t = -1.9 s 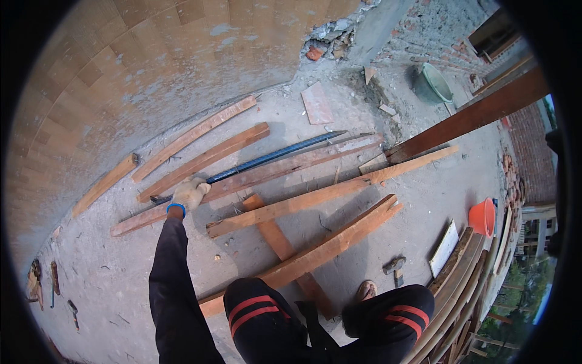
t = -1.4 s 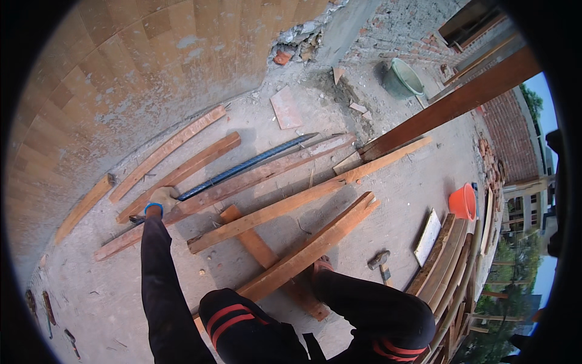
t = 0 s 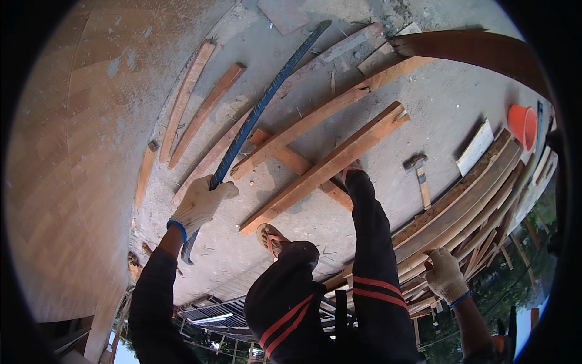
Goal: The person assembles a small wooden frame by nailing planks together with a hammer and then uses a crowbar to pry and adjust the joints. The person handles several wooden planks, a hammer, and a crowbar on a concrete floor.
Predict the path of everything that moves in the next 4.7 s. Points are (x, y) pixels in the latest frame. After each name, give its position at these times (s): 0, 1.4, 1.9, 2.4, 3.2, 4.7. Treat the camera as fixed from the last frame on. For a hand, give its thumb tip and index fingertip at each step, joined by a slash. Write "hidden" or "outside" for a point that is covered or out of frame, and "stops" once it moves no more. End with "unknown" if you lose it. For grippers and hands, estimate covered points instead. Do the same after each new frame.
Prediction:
blue rebar crowbar: (241, 138) (209, 296) (278, 284) (293, 264) (307, 284) (306, 270)
short brown wooden beam: (204, 111) (204, 111) (204, 111) (199, 106) (317, 196) (291, 183)
left hand: (235, 186)/(222, 198) (180, 288)/(174, 276) (217, 200)/(216, 174) (203, 120)/(195, 104) (283, 196)/(312, 175) (268, 179)/(284, 165)
right hand: (429, 265)/(427, 253) (239, 296)/(244, 286) (257, 332)/(264, 326) (253, 332)/(253, 334) (265, 326)/(263, 325) (279, 303)/(275, 287)

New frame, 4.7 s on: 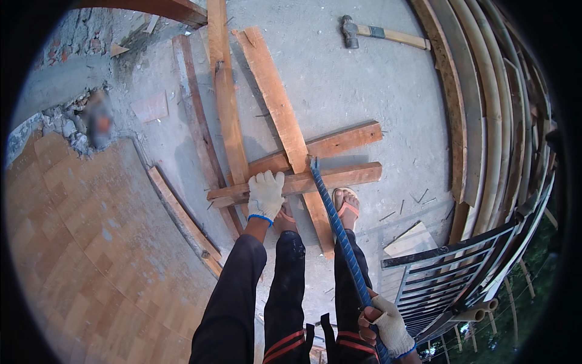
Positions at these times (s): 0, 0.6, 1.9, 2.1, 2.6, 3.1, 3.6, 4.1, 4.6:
blue rebar crowbar: (347, 255) (345, 252) (337, 267) (332, 266) (339, 266) (336, 270) (332, 272) (333, 280) (326, 277)
short brown wooden beam: (296, 183) (296, 185) (297, 180) (298, 179) (297, 181) (295, 177) (304, 167) stops
left hand: (282, 200)/(278, 176) (284, 202)/(277, 179) (285, 200)/(274, 174) (284, 199)/(274, 174) (282, 201)/(274, 177) (289, 200)/(277, 173) (347, 268)/(332, 264) (337, 259)/(331, 265) (324, 262)/(319, 267)
right hand: (368, 310)/(364, 291) (359, 311)/(361, 288) outside outside outside outside/(362, 363) outside/(348, 356) (332, 363)/(344, 353) outside/(334, 354)

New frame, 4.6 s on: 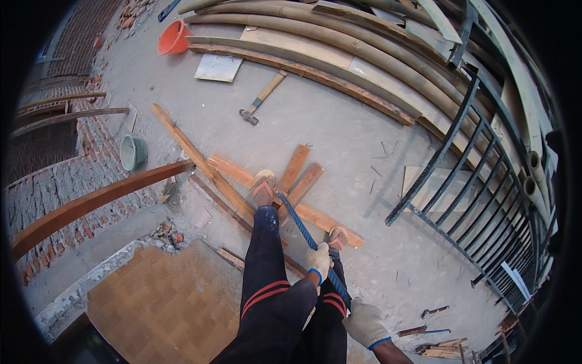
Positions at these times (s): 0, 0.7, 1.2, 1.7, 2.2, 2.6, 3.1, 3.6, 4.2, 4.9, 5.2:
blue rebar crowbar: (315, 248) (328, 258) stops
left hand: (324, 243)/(325, 249) (333, 250)/(331, 253) (330, 249)/(327, 251) (333, 251)/(332, 254) (333, 251)/(329, 253) (333, 253)/(330, 254) stops
right hand: (345, 320)/(355, 309) (366, 344)/(378, 335) (365, 343)/(377, 335) (369, 342)/(380, 334) (370, 338)/(378, 331) (368, 339)/(378, 331) (370, 337)/(379, 329) (373, 336)/(380, 328) (375, 335)/(381, 326) (375, 330)/(382, 320) (375, 327)/(381, 321)

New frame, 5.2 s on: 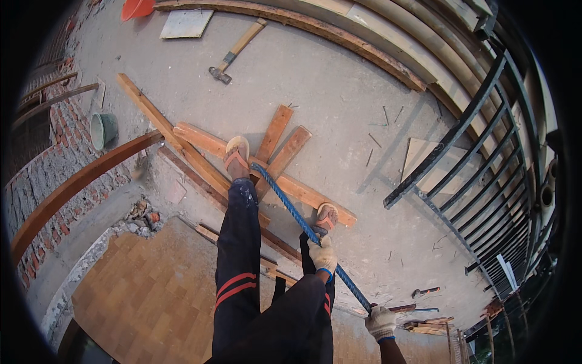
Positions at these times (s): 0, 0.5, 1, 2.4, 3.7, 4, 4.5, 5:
blue rebar crowbar: (314, 237) (309, 236) (305, 233) (306, 219) (322, 236) (335, 253) (349, 274) (353, 276)
short brown wooden beam: (276, 166) (276, 166) (276, 166) (276, 166) (276, 166) (276, 166) (276, 166) (271, 177)
left hand: (324, 237)/(318, 235) (324, 239)/(318, 238) (322, 238)/(316, 237) (334, 226)/(330, 225) (338, 237)/(344, 236) (358, 190)/(334, 173) (242, 193)/(222, 173) (273, 200)/(257, 177)
right hand: (365, 319)/(372, 312) (362, 314)/(368, 308) (357, 307)/(362, 303) (369, 271)/(371, 269) (321, 283)/(323, 283) (323, 295)/(326, 296) (338, 311)/(344, 310) (350, 311)/(356, 308)

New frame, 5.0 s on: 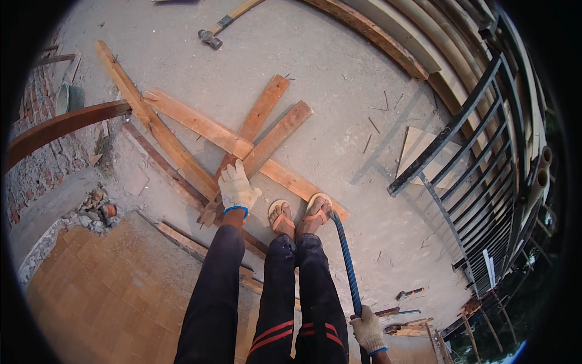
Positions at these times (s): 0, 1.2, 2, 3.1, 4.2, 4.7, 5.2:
blue rebar crowbar: (351, 278) (340, 255) (337, 249) (334, 257) (336, 265) (335, 269) (331, 264)
short brown wooden beam: (255, 161) (297, 219) (301, 211) (303, 201) stops
left hand: (254, 190)/(237, 161) (292, 224)/(289, 208) (296, 227)/(290, 208) (348, 259)/(341, 260) (350, 269)/(341, 273) (350, 266)/(341, 269) (343, 264)/(336, 265)
right hand: (353, 318)/(358, 314) (350, 296)/(355, 276) (349, 292)/(353, 271) (372, 356)/(378, 347) (371, 356)/(382, 345) (377, 348)/(384, 338) (376, 344)/(380, 338)

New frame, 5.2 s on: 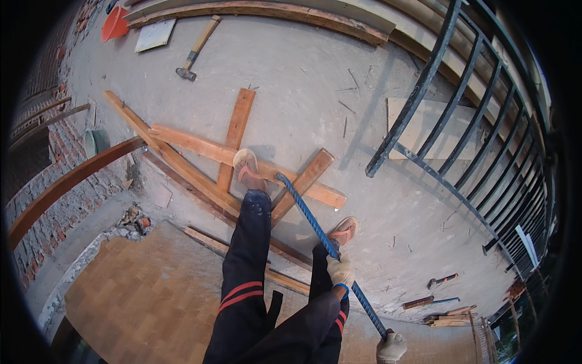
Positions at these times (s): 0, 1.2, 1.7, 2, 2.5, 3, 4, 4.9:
blue rebar crowbar: (333, 252) (330, 216) (332, 238) (344, 262) (363, 287) (377, 278) (390, 191) (211, 194)
short brown wooden beam: (296, 191) (296, 191) (296, 191) (296, 191) (296, 191) (287, 201) (212, 128) (224, 175)
metal nail: hidden (310, 147) (337, 157) hidden hidden hidden hidden hidden
left hand: (344, 252)/(339, 254) (323, 213)/(331, 210) (331, 145)/(337, 149) (329, 156)/(323, 157) (299, 258)/(290, 249) (303, 217)/(280, 198) (217, 144)/(200, 126) (224, 183)/(221, 178)
right hand: (384, 338)/(388, 332) (332, 276)/(338, 277) (320, 296)/(326, 299) (324, 308)/(328, 309) (340, 325)/(339, 329) (362, 329)/(367, 326) (340, 306)/(348, 297) (212, 233)/(219, 228)

